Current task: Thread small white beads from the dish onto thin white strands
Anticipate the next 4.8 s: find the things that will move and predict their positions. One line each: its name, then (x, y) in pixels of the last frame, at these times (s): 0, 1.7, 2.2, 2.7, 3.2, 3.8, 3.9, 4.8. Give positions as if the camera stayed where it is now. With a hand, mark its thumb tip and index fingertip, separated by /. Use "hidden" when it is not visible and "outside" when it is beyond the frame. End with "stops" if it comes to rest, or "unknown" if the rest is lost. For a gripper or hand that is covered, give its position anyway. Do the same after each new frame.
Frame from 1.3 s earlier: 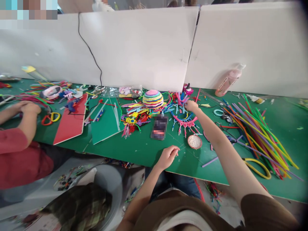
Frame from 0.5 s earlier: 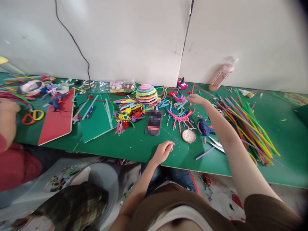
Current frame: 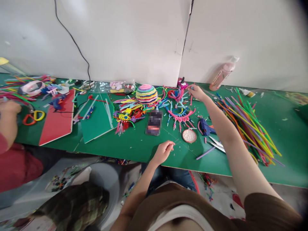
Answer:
small round dish of white beads: (189, 136) (189, 136) (189, 136) (189, 136) (189, 136) (189, 136) (189, 136) (190, 128)
short light blue pipe cleaners: hidden hidden hidden hidden hidden (193, 143) (186, 146) (192, 135)
right hand: (188, 89)/(186, 90) (183, 91)/(184, 91) (184, 94)/(184, 94) (194, 96)/(194, 93) (194, 129)/(193, 127) (194, 146)/(195, 144) (189, 148)/(189, 146) (190, 136)/(192, 134)

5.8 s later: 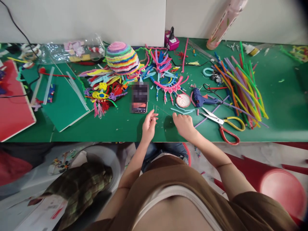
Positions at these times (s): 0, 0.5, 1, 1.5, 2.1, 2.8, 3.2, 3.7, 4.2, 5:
single thin white strand: hidden hidden hidden hidden hidden (171, 123) (173, 122) (171, 120) (168, 115) (174, 115)
left hand: (155, 118)/(154, 111) (159, 121)/(161, 112) (170, 126)/(168, 115) (170, 126)/(168, 115) (168, 118)/(166, 111) (153, 109)/(161, 108) (155, 113)/(157, 118) (167, 118)/(170, 119) (167, 116)/(170, 116) (172, 119)/(176, 118)
right hand: (180, 121)/(176, 120) (183, 121)/(179, 117) (178, 118)/(175, 116) (178, 119)/(175, 113) (208, 139)/(206, 139) (181, 128)/(174, 126) (187, 115)/(183, 119) (177, 115)/(176, 114) (170, 116)/(168, 117) (176, 111)/(176, 113)

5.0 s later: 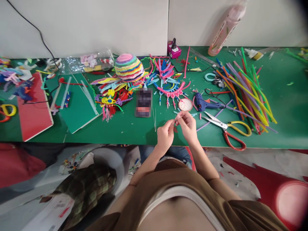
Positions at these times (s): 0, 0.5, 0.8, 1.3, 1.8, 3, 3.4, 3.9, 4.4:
left hand: (174, 122)/(178, 122) (173, 124)/(176, 120) (172, 125)/(176, 120) (172, 124)/(175, 123) (173, 124)/(172, 132) (174, 124)/(174, 130) (175, 129)/(173, 136) (169, 123)/(167, 121) (169, 121)/(162, 126)
right hand: (177, 115)/(177, 117) (177, 115)/(177, 117) (176, 115)/(176, 117) (174, 117)/(172, 118) (173, 121)/(175, 129) (174, 119)/(179, 127) (174, 126)/(184, 132) (181, 113)/(182, 129) (181, 113)/(178, 130)

